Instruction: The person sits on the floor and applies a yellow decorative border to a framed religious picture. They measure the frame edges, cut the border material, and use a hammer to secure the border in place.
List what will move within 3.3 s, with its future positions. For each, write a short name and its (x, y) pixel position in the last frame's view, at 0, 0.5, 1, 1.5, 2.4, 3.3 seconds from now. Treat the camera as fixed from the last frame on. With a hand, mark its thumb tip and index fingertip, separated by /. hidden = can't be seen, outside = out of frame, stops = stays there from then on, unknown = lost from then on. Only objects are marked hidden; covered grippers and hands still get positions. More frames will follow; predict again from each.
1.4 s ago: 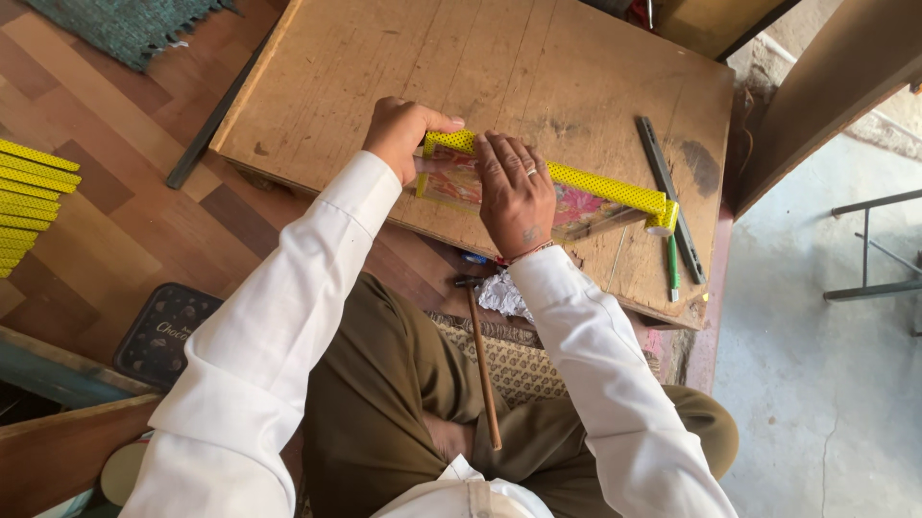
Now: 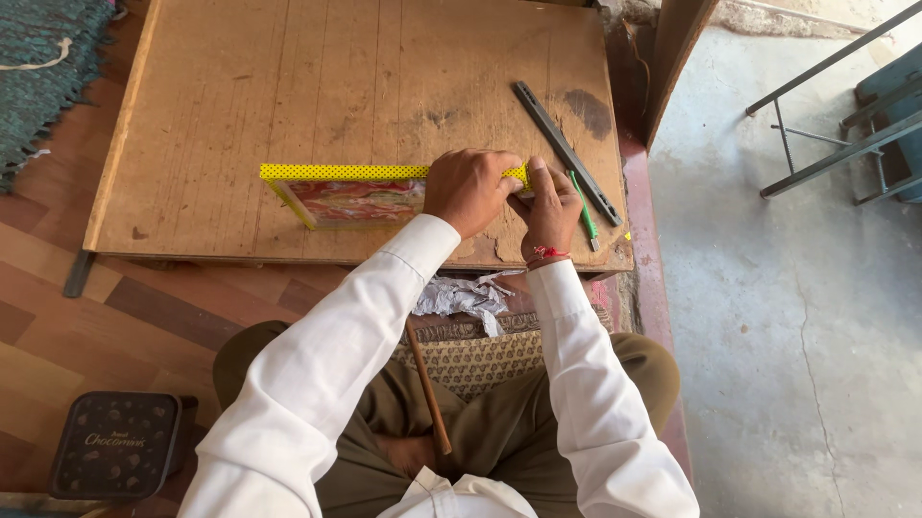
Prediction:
framed goddess picture: (396, 196) (398, 188) (392, 185) (413, 227) (418, 201) (422, 208)
roll of yellow patterned border tape: (524, 186) (526, 173) (518, 238) (512, 293) (471, 299) (328, 292)
left hand: (517, 182)/(513, 172) (463, 182)/(456, 166) (302, 160)/(285, 143) (379, 268)/(355, 250) (466, 339)/(469, 317) (350, 294)/(327, 284)
right hand: (540, 164)/(527, 165) (529, 155)/(542, 146) (489, 165)/(488, 139) (496, 257)/(497, 262) (481, 260)/(477, 270) (492, 266)/(488, 270)

